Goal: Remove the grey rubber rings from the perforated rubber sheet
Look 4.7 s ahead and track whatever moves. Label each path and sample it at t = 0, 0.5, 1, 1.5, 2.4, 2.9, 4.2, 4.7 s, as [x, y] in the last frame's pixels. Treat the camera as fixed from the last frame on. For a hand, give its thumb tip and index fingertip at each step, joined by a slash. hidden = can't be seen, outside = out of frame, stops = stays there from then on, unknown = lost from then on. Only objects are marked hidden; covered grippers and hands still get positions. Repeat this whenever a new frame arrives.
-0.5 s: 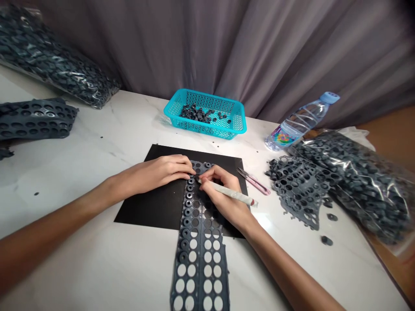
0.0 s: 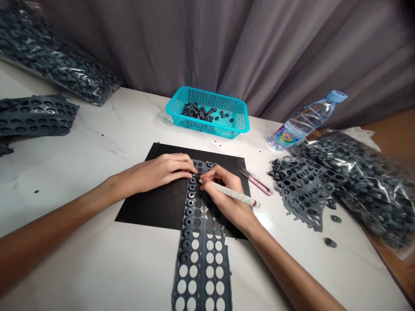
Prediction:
white craft knife: [232, 194] [231, 194] [234, 194] [237, 198] [233, 201] stops
perforated grey rubber sheet: [204, 234] [203, 234] [203, 234] [203, 234] [203, 233] [203, 233] [199, 226] [199, 226]
grey rubber ring: [196, 173] [196, 174] [177, 116] hidden hidden hidden hidden hidden
left hand: [192, 172]/[198, 177] [191, 173]/[198, 178] [180, 116]/[178, 117] [197, 165]/[199, 165] [192, 181]/[197, 184] [191, 180]/[197, 187] [183, 165]/[184, 167] [190, 176]/[192, 178]
right hand: [205, 181]/[203, 183] [205, 181]/[203, 184] [206, 179]/[205, 182] [207, 182]/[207, 184] [206, 188]/[204, 189] [204, 190]/[205, 194] [204, 185]/[202, 188] [203, 183]/[202, 189]

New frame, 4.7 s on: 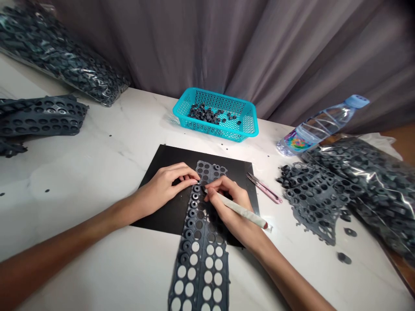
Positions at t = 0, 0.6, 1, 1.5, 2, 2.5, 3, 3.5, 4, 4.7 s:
white craft knife: [240, 210] [239, 210] [237, 210] [230, 211] [249, 208] [247, 206] [245, 205] [243, 214] [238, 217] [236, 220]
grey rubber ring: [198, 182] [199, 182] [201, 183] [201, 175] [195, 176] [195, 182] [214, 95] hidden hidden hidden
left hand: [196, 180]/[198, 182] [196, 180]/[198, 182] [196, 182]/[198, 182] [194, 165]/[196, 170] [195, 170]/[200, 170] [197, 173]/[205, 175] [210, 94]/[215, 93] [196, 193]/[202, 192] [194, 191]/[202, 192] [196, 191]/[205, 196]
right hand: [209, 189]/[208, 194] [209, 188]/[206, 194] [209, 189]/[206, 194] [206, 192]/[209, 198] [219, 178]/[217, 183] [217, 179]/[216, 185] [218, 179]/[216, 184] [213, 197]/[209, 198] [210, 198]/[206, 199] [207, 199]/[206, 203]

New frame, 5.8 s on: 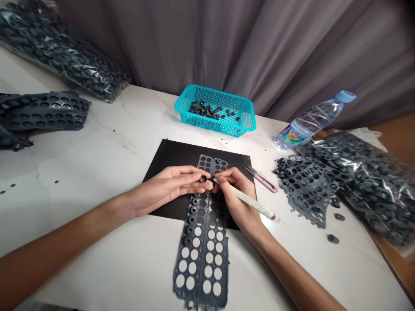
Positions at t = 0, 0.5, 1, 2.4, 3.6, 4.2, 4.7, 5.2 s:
white craft knife: [248, 200] [244, 198] [251, 198] [237, 209] [244, 215] [240, 213] [239, 213] [237, 218]
perforated grey rubber sheet: [205, 222] [205, 222] [208, 215] [208, 216] [209, 213] stops
grey rubber ring: [203, 179] [205, 95] hidden hidden hidden hidden hidden hidden
grey rubber ring: [196, 194] [196, 194] [196, 194] [196, 194] [196, 194] [200, 191] [199, 192] [182, 150]
left hand: [202, 173]/[210, 176] [207, 94]/[210, 93] [196, 183]/[205, 184] [197, 184]/[204, 188] [205, 174]/[205, 172] [195, 189]/[200, 192] [195, 188]/[201, 192] [184, 152]/[184, 156]
right hand: [219, 176]/[217, 180] [217, 178]/[216, 179] [220, 179]/[217, 179] [209, 191]/[207, 193] [213, 194]/[211, 196] [210, 198]/[206, 196] stops

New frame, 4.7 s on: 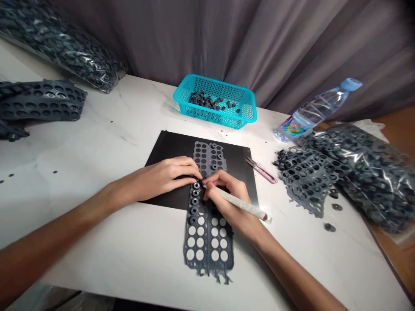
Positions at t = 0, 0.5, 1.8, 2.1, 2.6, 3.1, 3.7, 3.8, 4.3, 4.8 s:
perforated grey rubber sheet: [209, 201] [209, 202] [209, 201] [209, 201] [210, 202] [209, 196] [209, 191] stops
grey rubber ring: [198, 181] [182, 138] hidden hidden hidden hidden hidden hidden hidden hidden
grey rubber ring: [196, 186] [196, 186] [198, 186] [199, 187] [176, 137] hidden hidden hidden hidden hidden
grey rubber ring: [195, 194] [195, 194] [195, 194] [195, 194] [195, 194] [195, 194] [197, 182] stops
left hand: [195, 178]/[201, 182] [183, 142]/[183, 146] [196, 188]/[202, 189] [194, 188]/[201, 190] [177, 140]/[178, 143] [196, 183]/[189, 181] [195, 182]/[200, 182] stops
right hand: [208, 188]/[205, 187] [208, 187]/[205, 189] [212, 195]/[208, 192] [212, 195]/[209, 195] [211, 194]/[209, 196] [214, 189]/[212, 187] [213, 191]/[210, 191] [212, 191]/[209, 191] stops

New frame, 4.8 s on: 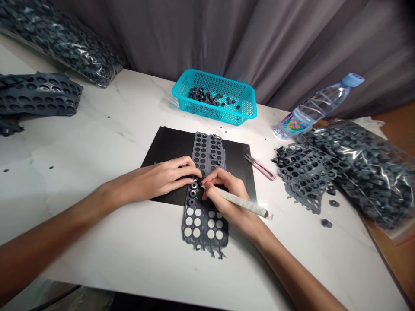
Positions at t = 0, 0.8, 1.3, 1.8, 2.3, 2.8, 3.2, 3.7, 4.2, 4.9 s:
grey rubber ring: [196, 179] [176, 159] hidden hidden hidden hidden hidden hidden hidden hidden
grey rubber ring: [194, 186] [194, 186] [194, 180] [195, 181] [196, 183] [195, 181] [194, 181] [195, 181] [195, 181] [175, 156]
left hand: [192, 180]/[200, 181] [182, 149]/[180, 155] [192, 180]/[197, 181] [192, 182]/[198, 182] [195, 174]/[192, 178] [194, 179]/[197, 180] [192, 179]/[196, 179] [194, 179]/[197, 181] [194, 180]/[196, 184] [177, 151]/[175, 153]

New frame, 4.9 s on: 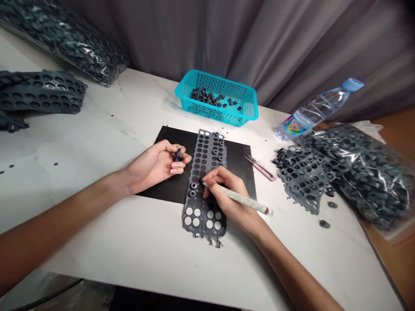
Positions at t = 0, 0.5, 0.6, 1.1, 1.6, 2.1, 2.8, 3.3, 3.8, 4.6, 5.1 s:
white craft knife: [238, 198] [242, 191] [246, 199] [235, 201] [235, 202] [235, 202] [234, 203] [233, 190] [235, 202] stops
perforated grey rubber sheet: [207, 181] [206, 174] [207, 175] [207, 175] [207, 175] [207, 174] [206, 173] stops
grey rubber ring: [194, 186] [194, 186] [194, 186] [195, 178] [196, 179] [196, 180] [170, 126] [169, 154] hidden hidden hidden
grey rubber ring: [192, 194] [192, 194] [192, 194] [192, 194] [192, 194] [192, 194] [192, 194] [192, 194] [194, 180] stops
left hand: [180, 150]/[178, 152] [194, 156]/[181, 173] [193, 159]/[193, 172] [194, 178]/[194, 176] [194, 177]/[197, 178] [192, 179]/[197, 178] [171, 132]/[167, 134] [180, 144]/[177, 155] [195, 182]/[195, 180] stops
right hand: [210, 183]/[206, 183] [212, 174]/[209, 176] [211, 183]/[209, 183] [208, 185]/[204, 188] [207, 186]/[202, 187] [206, 185]/[203, 188] [208, 189]/[204, 190] [207, 175]/[205, 177] [205, 187]/[201, 189] stops

